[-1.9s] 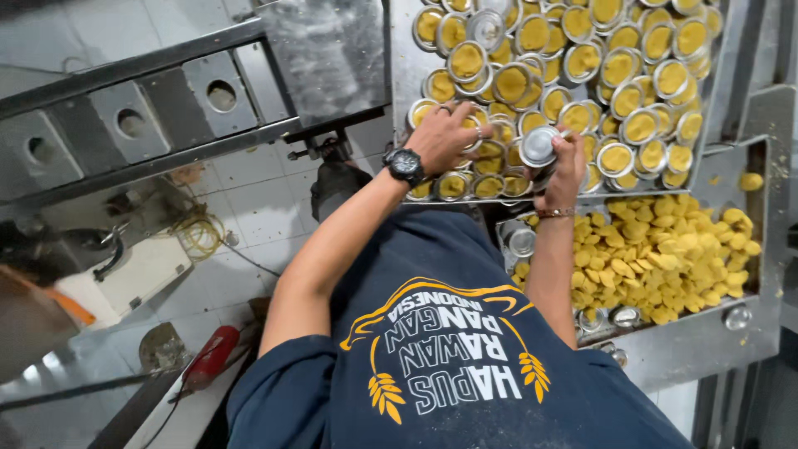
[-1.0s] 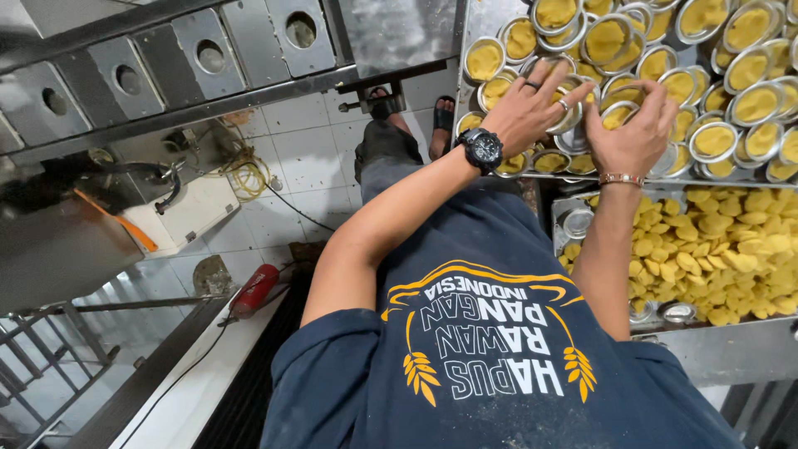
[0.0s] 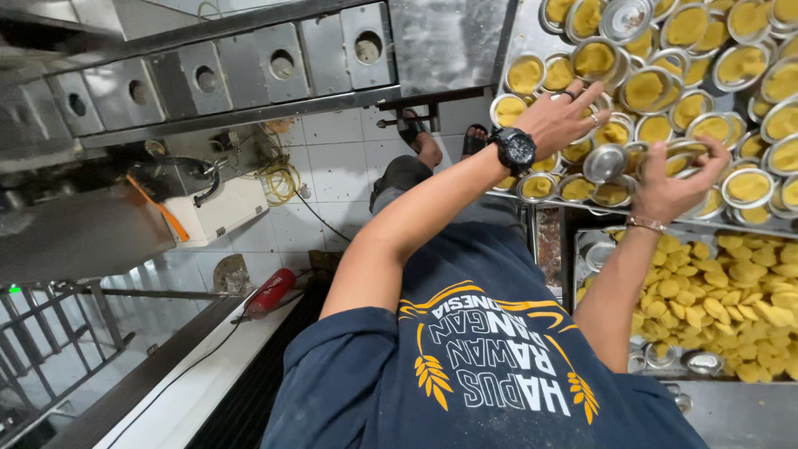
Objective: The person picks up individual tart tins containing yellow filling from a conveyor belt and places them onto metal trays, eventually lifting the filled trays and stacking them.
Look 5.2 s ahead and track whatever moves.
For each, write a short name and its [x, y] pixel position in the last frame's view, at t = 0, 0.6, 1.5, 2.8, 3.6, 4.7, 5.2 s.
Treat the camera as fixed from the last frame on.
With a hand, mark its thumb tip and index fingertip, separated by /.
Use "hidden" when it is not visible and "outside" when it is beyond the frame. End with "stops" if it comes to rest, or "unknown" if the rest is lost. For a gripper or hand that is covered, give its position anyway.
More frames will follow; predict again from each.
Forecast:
stack of filled tart tins: [589, 110] [585, 109] [245, 91] [212, 100] [162, 102] [119, 111] [89, 116]
stack of filled tart tins: [682, 160] [678, 158] [404, 108] [232, 79] [206, 87] [160, 76] [155, 97]
filled tart tin: hidden hidden [76, 101] outside outside hidden hidden
left hand: [571, 117]/[621, 108] [581, 144]/[624, 117] [272, 89]/[257, 82] [226, 106]/[206, 81] [180, 105]/[164, 78] [135, 115]/[113, 104] [102, 119]/[86, 106]
right hand: [663, 148]/[696, 145] [657, 144]/[692, 140] [380, 120]/[404, 96] [198, 74]/[238, 64] [189, 70]/[203, 82] [137, 93]/[186, 77] [169, 123]/[156, 95]

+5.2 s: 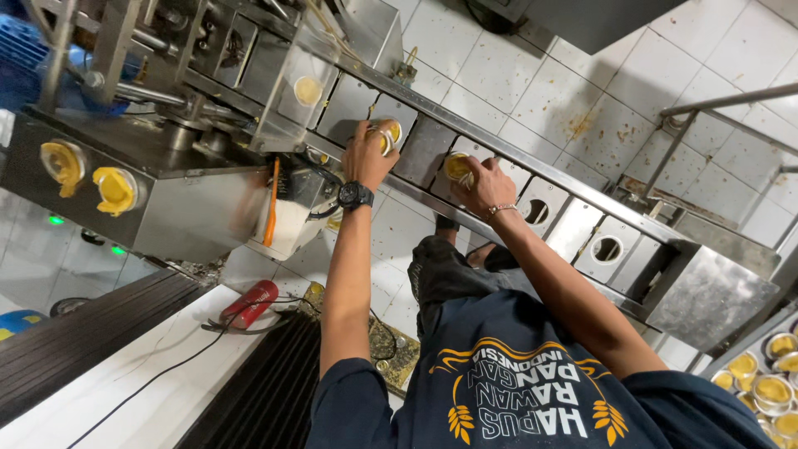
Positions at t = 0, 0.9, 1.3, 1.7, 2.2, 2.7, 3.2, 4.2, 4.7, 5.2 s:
stack of filled tart tins: [385, 137] [396, 153] [431, 179] [416, 160] [458, 187] [432, 164] [404, 138] [422, 159] [430, 223] [505, 277]
stack of filled tart tins: [460, 168] [468, 178] [456, 179] [500, 187] [512, 187] [525, 197] [493, 183] [501, 189] [472, 174] [523, 264]
left hand: [395, 148]/[393, 130] [413, 162]/[399, 134] [450, 192]/[442, 160] [432, 172]/[424, 146] [474, 205]/[462, 184] [452, 180]/[447, 153] [413, 149]/[412, 124] [446, 168]/[434, 144] [457, 220]/[444, 210] [535, 259]/[544, 257]
right hand: [453, 195]/[460, 166] [458, 208]/[468, 166] [444, 202]/[453, 165] [487, 204]/[500, 177] [494, 205]/[508, 170] [508, 211]/[523, 182] [487, 190]/[502, 170] [492, 202]/[506, 169] [457, 193]/[463, 162] [517, 272]/[516, 250]

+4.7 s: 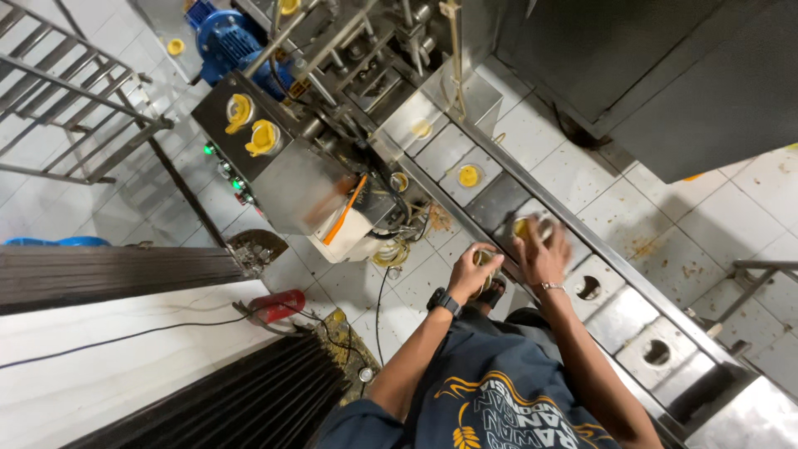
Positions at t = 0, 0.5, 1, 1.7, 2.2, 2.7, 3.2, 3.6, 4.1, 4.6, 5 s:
stack of filled tart tins: [483, 259] [541, 331] [577, 226] hidden hidden hidden hidden hidden hidden hidden hidden
stack of filled tart tins: [532, 231] [571, 333] [653, 303] [572, 235] [623, 292] [593, 284] [645, 301] [640, 305] [661, 319] [710, 360] [714, 351]
left hand: [509, 262]/[499, 253] [574, 322]/[585, 323] [604, 239]/[597, 203] [528, 240]/[555, 211] [545, 259]/[569, 230] [541, 272]/[577, 249] [553, 282]/[594, 266] [559, 298]/[608, 300] [540, 269]/[579, 271] [573, 303]/[610, 295] [572, 299]/[607, 295]
right hand: [513, 242]/[527, 219] [552, 338]/[556, 319] [618, 300]/[640, 282] [544, 246]/[570, 247] [608, 297]/[626, 311] [568, 277]/[592, 279] [622, 296]/[633, 313] [605, 301]/[617, 314] [617, 310]/[646, 320] [673, 349]/[693, 363] [637, 335]/[676, 335]

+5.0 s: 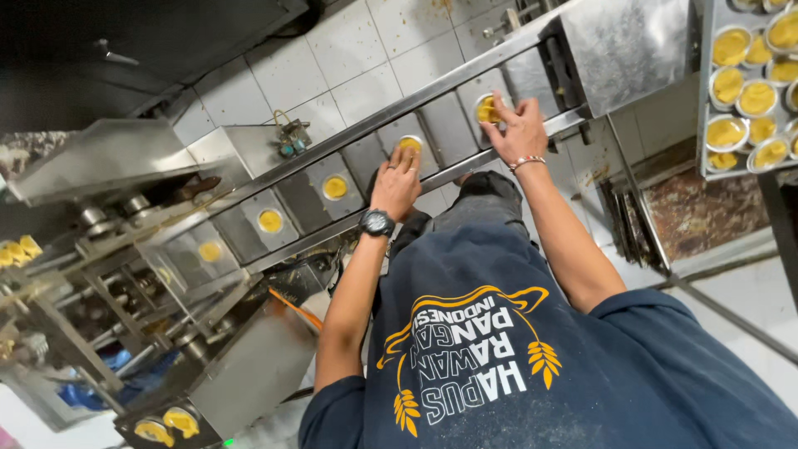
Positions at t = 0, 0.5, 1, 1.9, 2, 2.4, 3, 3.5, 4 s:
stack of filled tart tins: [489, 110] [517, 91] [513, 127] stops
small stack of filled tart tins: hidden hidden hidden [765, 63] [774, 56] [790, 34] outside [756, 65] [478, 108]
stack of filled tart tins: hidden hidden hidden outside outside outside outside outside [756, 73]
left hand: [422, 180]/[427, 148] [491, 155]/[489, 127] [549, 117]/[559, 79] [748, 99]/[794, 42] [762, 77]/[796, 44] [789, 58]/outside outside [794, 47]/outside [498, 111]/[485, 89]
right hand: [479, 127]/[490, 91] [743, 77]/outside [789, 91]/outside outside outside outside outside outside [738, 99]/[756, 41]

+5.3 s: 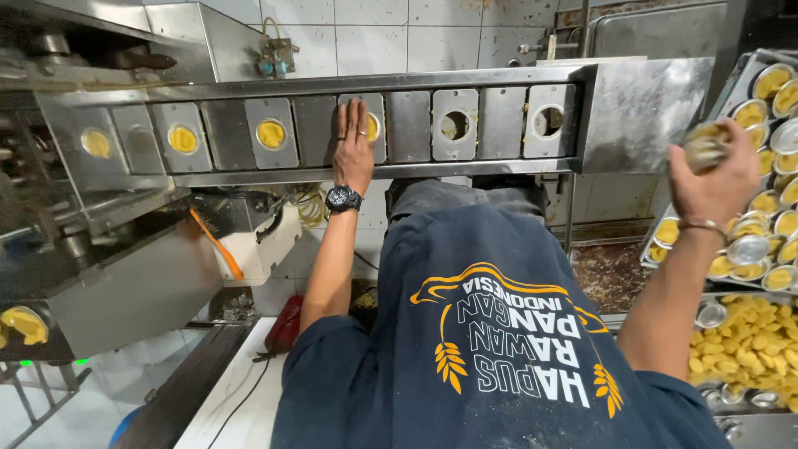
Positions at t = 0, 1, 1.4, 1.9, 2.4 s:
small stack of filled tart tins: [365, 127] [382, 126] [439, 123] [403, 119] [461, 127]
stack of filled tart tins: [706, 147] [545, 120] [526, 114] [509, 115] [548, 108]
left hand: [372, 140]/[367, 100] [398, 134]/[394, 96] [463, 137]/[458, 91] [420, 128]/[414, 86] [463, 148]/[485, 102]
right hand: [678, 149]/[718, 131] [524, 134]/[553, 114] [503, 129]/[531, 106] [480, 118]/[501, 98] [513, 125]/[536, 97]

